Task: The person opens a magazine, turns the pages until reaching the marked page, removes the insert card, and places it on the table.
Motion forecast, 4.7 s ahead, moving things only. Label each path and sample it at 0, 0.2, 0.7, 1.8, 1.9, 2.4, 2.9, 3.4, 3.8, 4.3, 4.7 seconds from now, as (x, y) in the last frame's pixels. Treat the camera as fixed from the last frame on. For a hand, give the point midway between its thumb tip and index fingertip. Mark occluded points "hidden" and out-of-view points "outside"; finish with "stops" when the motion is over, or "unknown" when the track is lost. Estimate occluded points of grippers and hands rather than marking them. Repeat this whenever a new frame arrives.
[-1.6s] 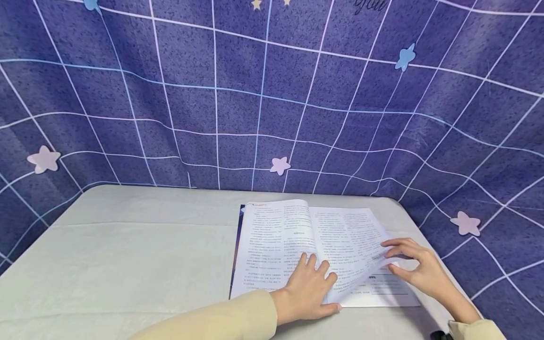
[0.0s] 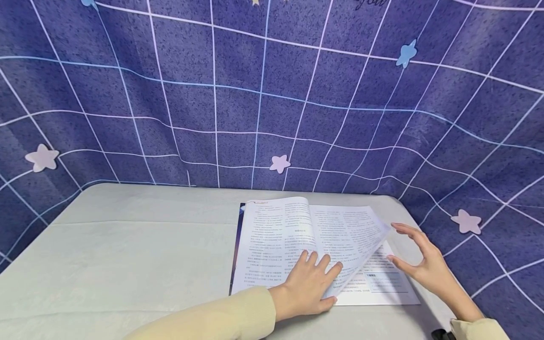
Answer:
right hand: (387, 243) (387, 243) (387, 245) (375, 261) (374, 264) (373, 273) (374, 282) (373, 288) stops

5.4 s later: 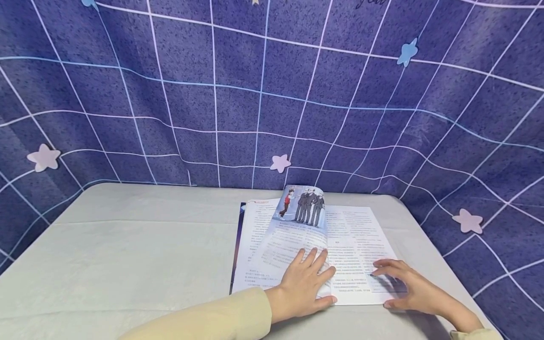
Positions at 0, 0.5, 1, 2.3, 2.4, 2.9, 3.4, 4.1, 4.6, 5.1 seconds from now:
right hand: (373, 290) (376, 286) (381, 282) (383, 280) (382, 280) (382, 277) (382, 269) (381, 261) (382, 255) (388, 242)

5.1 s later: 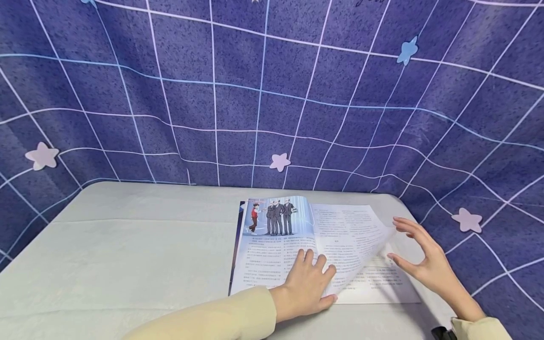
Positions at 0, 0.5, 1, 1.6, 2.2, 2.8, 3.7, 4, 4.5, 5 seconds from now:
left hand: (329, 283) (332, 279) (335, 272) (336, 276) (335, 280) (332, 281) (329, 280) (331, 280) (328, 280) (323, 281)
right hand: (387, 241) (388, 242) (378, 249) (375, 253) (372, 252) (372, 249) (371, 240) (370, 238) (368, 233) (366, 231)

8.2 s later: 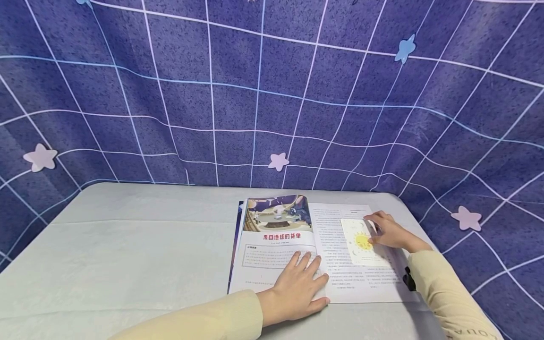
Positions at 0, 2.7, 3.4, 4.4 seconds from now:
white card with yellow sun: (363, 242) (369, 235) (373, 230) (399, 233)
right hand: (360, 229) (370, 222) (374, 215) (401, 217)

